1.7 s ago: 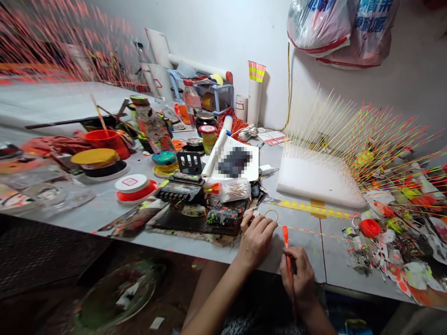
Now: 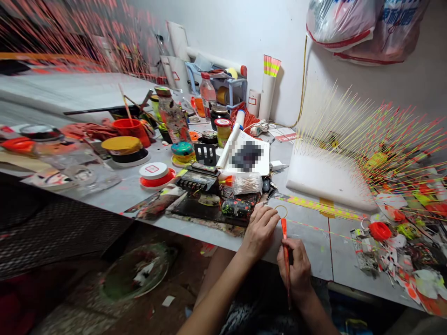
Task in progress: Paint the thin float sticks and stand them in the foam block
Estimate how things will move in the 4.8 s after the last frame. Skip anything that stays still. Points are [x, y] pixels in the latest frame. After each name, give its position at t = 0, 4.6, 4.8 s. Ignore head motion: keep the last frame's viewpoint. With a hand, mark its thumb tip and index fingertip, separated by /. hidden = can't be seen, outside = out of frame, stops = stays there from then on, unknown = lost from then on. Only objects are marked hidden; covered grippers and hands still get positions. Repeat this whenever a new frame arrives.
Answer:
paintbrush with orange tip: [286, 260] [387, 267] [389, 276]
left hand: [274, 221]/[280, 219] [337, 170]/[334, 170] [339, 176]/[334, 178]
right hand: [285, 249]/[281, 244] [384, 266]/[383, 263] [390, 266]/[389, 263]

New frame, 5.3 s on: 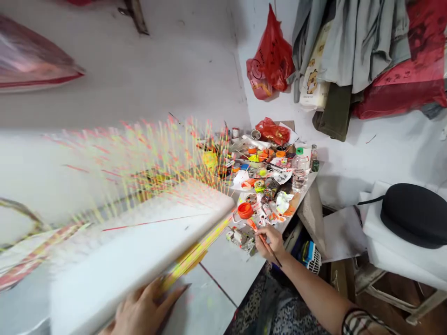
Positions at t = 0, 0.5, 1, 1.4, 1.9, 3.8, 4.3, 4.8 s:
paintbrush with orange tip: [264, 242] [278, 206] [258, 200] [257, 201] [255, 203] hidden hidden [290, 210]
thin yellow-banded float stick: hidden hidden hidden hidden hidden [207, 299] [207, 301] [180, 307]
left hand: [176, 283]/[164, 279] [169, 287]/[175, 284] [167, 282]/[175, 279] [169, 281]/[175, 279] [158, 293]/[165, 289] [185, 327]/[200, 310] [191, 323]/[205, 309] [167, 327]/[178, 318]
right hand: [256, 237]/[255, 237] [262, 206]/[264, 205] [243, 204]/[247, 205] [245, 205]/[247, 208] [245, 205]/[246, 209] unknown

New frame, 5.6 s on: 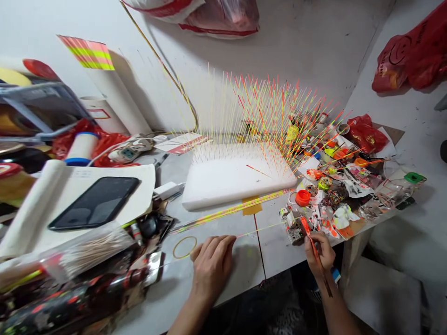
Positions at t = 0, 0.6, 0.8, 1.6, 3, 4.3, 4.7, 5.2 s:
paintbrush with orange tip: [316, 254] [314, 252] [315, 254] [311, 252] [300, 260] [288, 264] stops
thin yellow-banded float stick: [241, 235] [241, 236] [242, 236] [241, 236] [232, 241] stops
left hand: [231, 242]/[236, 240] [231, 242]/[237, 240] [231, 241]/[237, 240] [231, 242]/[237, 240] [215, 250]/[221, 246] stops
right hand: [308, 239]/[309, 240] [306, 237]/[307, 239] [307, 239]/[307, 240] [305, 237]/[305, 238] [294, 245]/[294, 244] [285, 251]/[282, 251] [284, 250]/[282, 249] [284, 255]/[281, 256]

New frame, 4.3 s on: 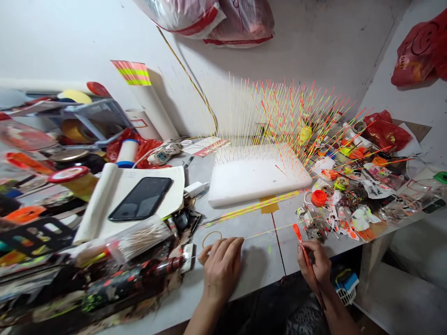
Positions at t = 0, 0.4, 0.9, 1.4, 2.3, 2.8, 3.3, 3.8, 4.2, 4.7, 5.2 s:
paintbrush with orange tip: [307, 261] [308, 260] [308, 263] [298, 266] [290, 269] [286, 266] [287, 270] [277, 274] [276, 272] [273, 284] [266, 282]
thin yellow-banded float stick: [254, 235] [254, 235] [254, 235] [253, 236] [254, 236] [255, 237] [255, 237] [254, 238] [254, 238] [250, 239] [245, 242]
left hand: [237, 244]/[243, 240] [237, 244]/[244, 241] [237, 245]/[244, 241] [237, 245]/[244, 241] [236, 246]/[244, 242] [236, 246]/[243, 243] [236, 246]/[243, 243] [236, 247]/[243, 244] [235, 248]/[243, 244] [224, 251]/[232, 248] [217, 255]/[226, 250]
right hand: [303, 248]/[301, 248] [303, 247]/[301, 246] [303, 252]/[300, 252] [294, 252]/[291, 252] [288, 261]/[284, 261] [283, 257]/[280, 257] [284, 263]/[280, 264] [272, 264]/[269, 264] [272, 262]/[268, 261] [269, 275]/[264, 277] [260, 267]/[257, 268]

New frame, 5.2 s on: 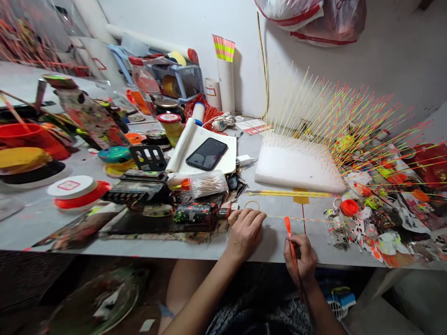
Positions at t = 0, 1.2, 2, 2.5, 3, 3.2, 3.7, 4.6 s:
paintbrush with orange tip: [294, 257] [283, 256] [283, 258] [273, 261] [271, 259] [271, 260] [264, 263] [259, 258]
left hand: [259, 218]/[266, 218] [259, 219]/[267, 219] [260, 220]/[267, 219] [249, 219]/[256, 218] [249, 219]/[258, 217] [249, 220]/[258, 218] [243, 220]/[252, 216] [241, 221]/[251, 215]
right hand: [291, 243]/[289, 243] [282, 245]/[278, 245] [281, 247]/[279, 248] [270, 248]/[266, 248] [268, 244]/[264, 241] [269, 244]/[264, 243] [261, 251]/[256, 249] [258, 246]/[252, 243]

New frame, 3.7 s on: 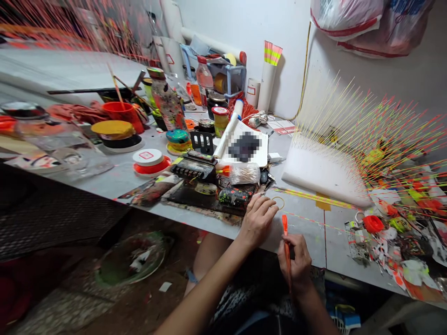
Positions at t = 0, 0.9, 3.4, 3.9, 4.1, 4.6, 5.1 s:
paintbrush with orange tip: [288, 255] [283, 250] hidden [383, 277] [392, 280] [401, 235] [397, 232]
left hand: [272, 211]/[280, 210] [270, 212]/[279, 209] [336, 171]/[334, 171] [304, 199]/[305, 196] [293, 193]/[293, 195] stops

